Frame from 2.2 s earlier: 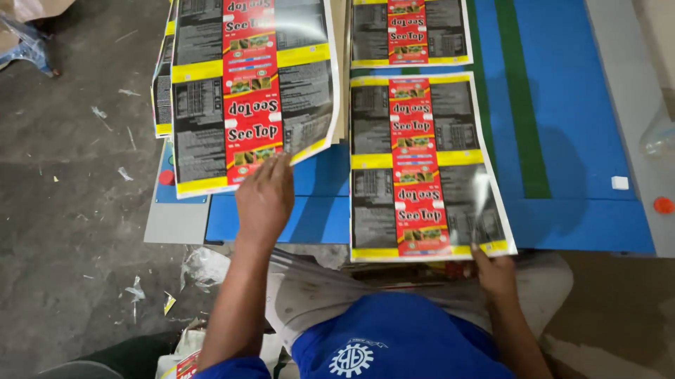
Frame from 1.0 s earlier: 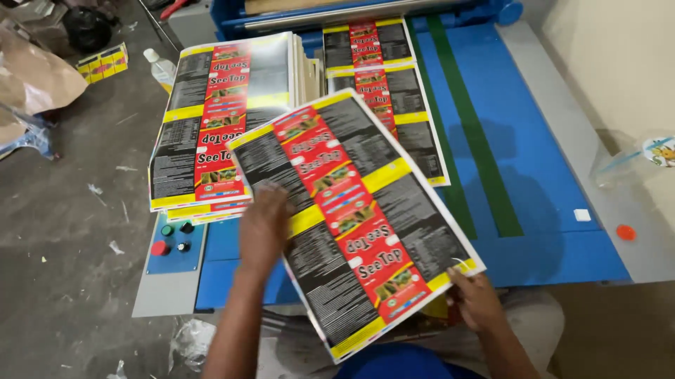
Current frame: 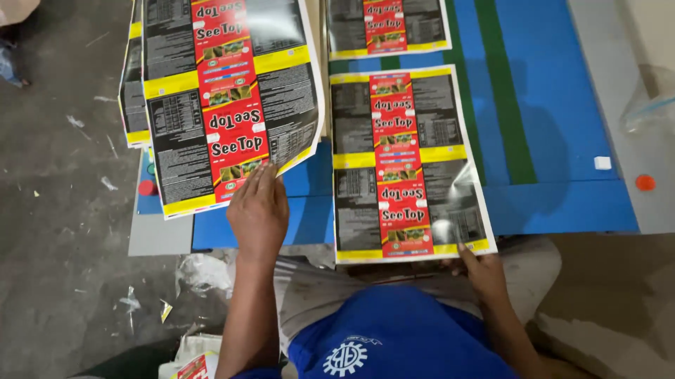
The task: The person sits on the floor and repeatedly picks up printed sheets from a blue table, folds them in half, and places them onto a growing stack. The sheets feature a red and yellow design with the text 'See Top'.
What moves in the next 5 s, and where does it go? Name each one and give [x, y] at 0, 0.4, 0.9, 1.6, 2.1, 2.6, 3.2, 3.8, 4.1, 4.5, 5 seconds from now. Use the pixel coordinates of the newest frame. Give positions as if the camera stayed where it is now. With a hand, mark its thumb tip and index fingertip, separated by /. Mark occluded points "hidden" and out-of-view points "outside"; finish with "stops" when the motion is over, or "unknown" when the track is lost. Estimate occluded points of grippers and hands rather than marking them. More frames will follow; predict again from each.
printed See Top sheet: [401, 158] [399, 116] [406, 3] [406, 3] [406, 3] [406, 3] [406, 3] hidden hidden hidden hidden
printed See Top sheet: [227, 74] [235, 78] [315, 132] [430, 148] [410, 165] [400, 107] [388, 12] stops
printed See Top sheet: hidden hidden [201, 10] [201, 10] [209, 36] [226, 64] [295, 145] [412, 157] [409, 161] [397, 132] [395, 27]
printed See Top sheet: hidden hidden hidden hidden hidden hidden [197, 28] [197, 28] [205, 43] [213, 48] [263, 105]
left hand: [278, 176]/[272, 165] [284, 182]/[280, 169] [372, 226]/[376, 206] [275, 156]/[243, 125] [241, 135]/[241, 131] [273, 164]/[271, 150] [380, 241]/[384, 217] [270, 152]/[252, 126] [260, 144]/[247, 120] [261, 147]/[259, 135] [336, 216]/[340, 194]
right hand: [460, 244]/[454, 247] [451, 186]/[448, 185] [389, 221]/[381, 208] [490, 240]/[482, 241] [468, 249]/[462, 245] [449, 175]/[446, 173] [400, 214]/[393, 212] [498, 246]/[494, 240] [482, 250]/[476, 243] [460, 210]/[456, 210] [425, 209]/[425, 192]

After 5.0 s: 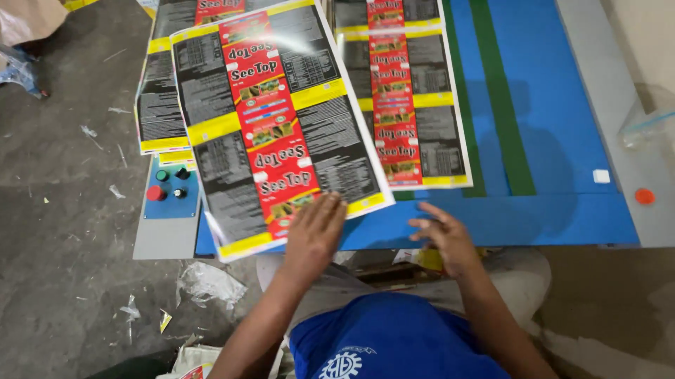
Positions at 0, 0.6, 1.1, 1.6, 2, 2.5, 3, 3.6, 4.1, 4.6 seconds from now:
printed See Top sheet: [269, 114] [360, 166] [411, 173] [391, 146] [377, 32] stops
printed See Top sheet: [195, 15] [195, 15] [218, 57] [235, 87] [238, 102] [313, 150] [404, 165] [394, 163] [379, 34] [379, 34]
printed See Top sheet: hidden hidden hidden hidden hidden [213, 45] [213, 45] [238, 90] [239, 95] [304, 147]
left hand: [336, 222]/[341, 201] [289, 150]/[280, 127] [257, 158]/[252, 140] [287, 180]/[284, 166] [311, 201]/[309, 182] [380, 233]/[375, 200] [277, 156]/[256, 126] [286, 185]/[285, 167] [297, 196]/[296, 176] [392, 252]/[394, 217]
right hand: [424, 218]/[424, 203] [471, 234]/[468, 231] [498, 264]/[493, 261] [462, 224]/[460, 224] [459, 218]/[459, 207] [430, 219]/[427, 215] [487, 257]/[484, 253] [468, 252]/[465, 250] [453, 208]/[453, 201] [418, 217]/[418, 208]

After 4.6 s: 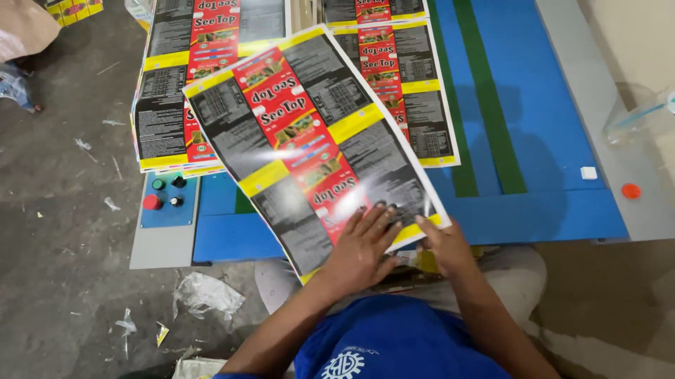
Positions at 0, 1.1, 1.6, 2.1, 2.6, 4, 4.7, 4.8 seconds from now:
printed See Top sheet: [306, 153] [405, 174] [388, 129] [380, 100] [380, 100] [380, 100] hidden hidden
printed See Top sheet: [214, 53] [234, 86] [229, 96] [231, 89] [322, 143] [391, 109] [370, 60] [370, 60]
printed See Top sheet: hidden hidden hidden hidden [199, 110] [251, 86] [335, 133] [364, 137]
left hand: [394, 254]/[395, 220] [282, 183]/[280, 167] [295, 195]/[288, 179] [294, 185]/[292, 165] [343, 224]/[341, 206] [266, 191]/[268, 166] [366, 236]/[351, 198] [328, 198]/[309, 164]
right hand: [419, 219]/[417, 211] [480, 258]/[478, 254] [456, 197]/[453, 197] [417, 222]/[414, 207] [432, 225]/[425, 225] [457, 182]/[453, 180] [448, 214]/[447, 211] [467, 226]/[466, 220]

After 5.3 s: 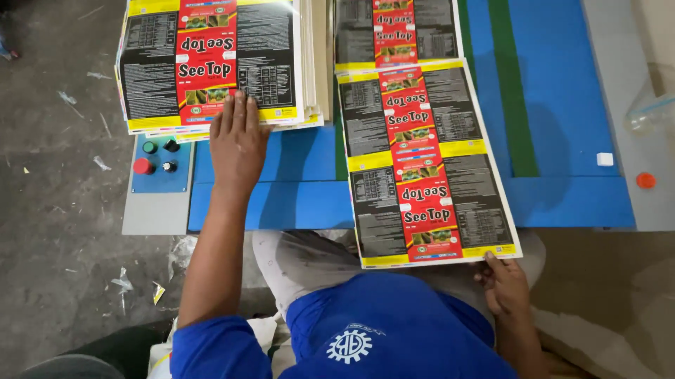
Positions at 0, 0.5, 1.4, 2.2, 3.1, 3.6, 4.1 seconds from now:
printed See Top sheet: [416, 156] [400, 127] [405, 44] [405, 44] [405, 44] hidden hidden
printed See Top sheet: [209, 42] [220, 54] [302, 123] [414, 156] [398, 91] stops
printed See Top sheet: hidden hidden [165, 42] [211, 39] [253, 76] [322, 133] [402, 146]
left hand: [269, 127]/[248, 98] [271, 141]/[267, 129] [377, 228]/[374, 202] [251, 130]/[242, 116] [314, 190]/[312, 175] [377, 227]/[376, 200] [273, 131]/[239, 95]
right hand: [491, 255]/[488, 249] [462, 216]/[456, 215] [409, 209]/[405, 201] [487, 248]/[486, 245] [449, 205]/[447, 194] [433, 207]/[432, 200] [484, 233]/[481, 231]

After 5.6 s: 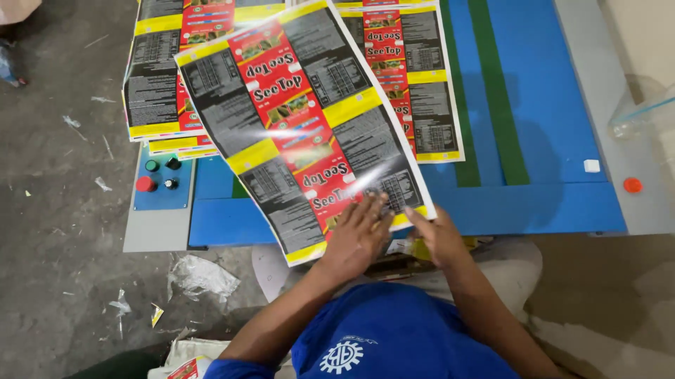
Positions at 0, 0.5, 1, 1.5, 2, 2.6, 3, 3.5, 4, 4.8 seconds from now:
printed See Top sheet: [301, 135] [384, 148] [406, 163] [391, 132] [380, 10] [380, 10] [380, 10] [380, 10] [380, 10] hidden
printed See Top sheet: [185, 37] [185, 37] [219, 52] [235, 74] [258, 109] [337, 139] [398, 145] [396, 138] [385, 18] [385, 18]
printed See Top sheet: hidden hidden hidden hidden [189, 13] [189, 13] [189, 13] [234, 37] [233, 57] [343, 133]
left hand: [379, 230]/[385, 209] [266, 132]/[245, 102] [254, 148]/[251, 130] [286, 177]/[282, 158] [352, 216]/[349, 193] [308, 164]/[300, 141] [257, 136]/[241, 114] [272, 154]/[268, 140] [288, 170]/[285, 153] [293, 151]/[286, 128]
right hand: [407, 213]/[401, 205] [485, 232]/[485, 226] [491, 250]/[489, 245] [460, 204]/[460, 202] [415, 221]/[411, 207] [448, 223]/[445, 223] [483, 246]/[481, 243] [473, 245]/[468, 242] [459, 192]/[454, 187] [456, 223]/[452, 220]

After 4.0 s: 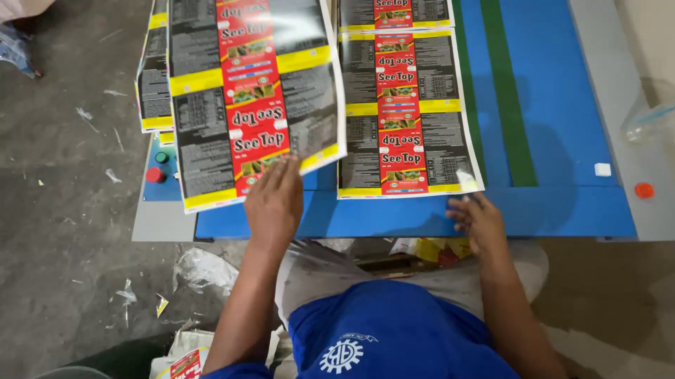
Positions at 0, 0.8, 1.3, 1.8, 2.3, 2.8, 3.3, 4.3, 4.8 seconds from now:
printed See Top sheet: [250, 72] [357, 148] [413, 158] [401, 122] [413, 71] [413, 71] [413, 71] [413, 71] hidden
printed See Top sheet: hidden [214, 33] [224, 36] [244, 59] [261, 89] [331, 141] [407, 153] [400, 114] [395, 32]
printed See Top sheet: hidden hidden hidden hidden hidden [218, 30] [218, 30] [251, 75] [310, 136]
left hand: [296, 173]/[293, 157] [300, 154]/[294, 132] [270, 142]/[262, 118] [291, 163]/[291, 150] [331, 200]/[334, 179] [363, 204]/[358, 176] [267, 138]/[248, 110] [290, 178]/[290, 157] [394, 238]/[397, 210]
right hand: [465, 198]/[460, 191] [461, 229]/[458, 226] [489, 253]/[485, 249] [463, 225]/[461, 226] [451, 215]/[451, 203] [438, 218]/[439, 202] [488, 246]/[484, 243] [463, 194]/[461, 193] [409, 220]/[402, 212]

